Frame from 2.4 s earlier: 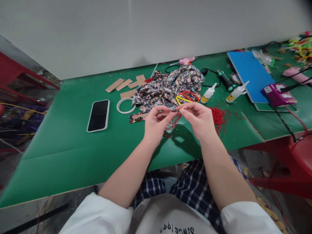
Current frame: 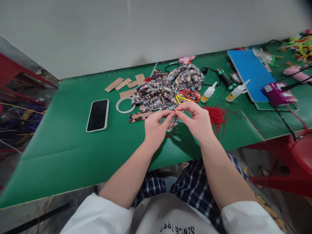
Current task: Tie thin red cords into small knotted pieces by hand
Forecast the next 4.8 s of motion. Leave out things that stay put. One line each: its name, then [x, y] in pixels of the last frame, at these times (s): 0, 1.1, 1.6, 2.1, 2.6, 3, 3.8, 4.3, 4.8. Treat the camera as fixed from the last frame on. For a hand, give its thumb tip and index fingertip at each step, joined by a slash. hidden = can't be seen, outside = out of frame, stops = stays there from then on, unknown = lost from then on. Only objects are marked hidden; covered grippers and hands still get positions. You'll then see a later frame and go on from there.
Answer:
left hand: [174, 114]/[175, 114] [175, 114]/[175, 113] [175, 115]/[177, 116] [176, 117]/[176, 116] [174, 113]/[179, 107] [174, 113]/[176, 118] stops

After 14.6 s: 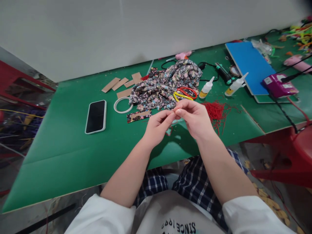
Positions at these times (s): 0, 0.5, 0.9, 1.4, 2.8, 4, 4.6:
small bundle of thin red cords: [175, 115] [183, 111] [179, 114] [172, 122] [168, 119] [176, 116] [184, 115]
left hand: [176, 114]/[178, 119] [178, 122]/[179, 127] [169, 129]/[170, 133] [178, 116]/[179, 110] [168, 121]/[169, 129] [163, 127]/[164, 130] [164, 131]/[163, 132]
right hand: [174, 111]/[177, 110] [189, 98]/[191, 99] [190, 96]/[191, 98] [172, 111]/[173, 109] [166, 124]/[166, 118] [188, 104]/[192, 107] [191, 104]/[194, 104]

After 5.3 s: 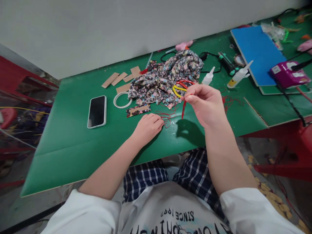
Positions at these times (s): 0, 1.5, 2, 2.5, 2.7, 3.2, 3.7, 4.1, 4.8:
small bundle of thin red cords: [184, 109] [169, 110] [168, 110] [170, 108] [171, 108] [170, 107] [169, 108] [172, 106] [171, 109]
left hand: [162, 124]/[162, 125] [170, 101]/[171, 97] [169, 100]/[167, 100] [166, 100]/[165, 100] [166, 99]/[164, 99] [169, 102]/[166, 103] [168, 104]/[168, 104] [151, 86]/[148, 87] [142, 77]/[135, 67]
right hand: [185, 96]/[188, 97] [168, 101]/[171, 102] [167, 102]/[170, 103] [170, 100]/[172, 98] [169, 100]/[172, 97] [168, 100]/[171, 97] [168, 99]/[171, 99] [173, 97]/[174, 99] [172, 97]/[173, 99]

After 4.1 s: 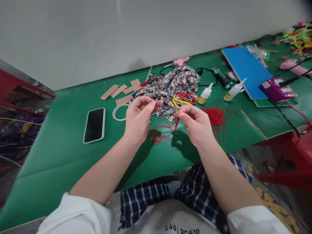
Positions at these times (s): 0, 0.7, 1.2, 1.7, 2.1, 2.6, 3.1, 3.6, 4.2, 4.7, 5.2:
small bundle of thin red cords: [177, 122] [176, 124] [175, 126] [174, 125] [174, 127] [175, 125] [175, 125] [173, 128] [172, 128] [174, 128] [175, 127]
left hand: [156, 103]/[153, 103] [148, 96]/[142, 87] [174, 120]/[171, 110] [170, 116]/[170, 113] [173, 118]/[171, 114] [171, 113]/[170, 112] [172, 115]/[169, 115] [173, 117]/[173, 107] [174, 120]/[173, 108] [174, 115]/[171, 118] [178, 120]/[173, 121]
right hand: [178, 113]/[179, 115] [176, 113]/[177, 115] [173, 117]/[176, 118] [173, 118]/[175, 118] [173, 119]/[174, 120] [174, 116]/[176, 118] [174, 116]/[176, 118] [171, 120]/[173, 121] [172, 123]/[173, 124] [175, 119]/[176, 122] [177, 118]/[177, 120]

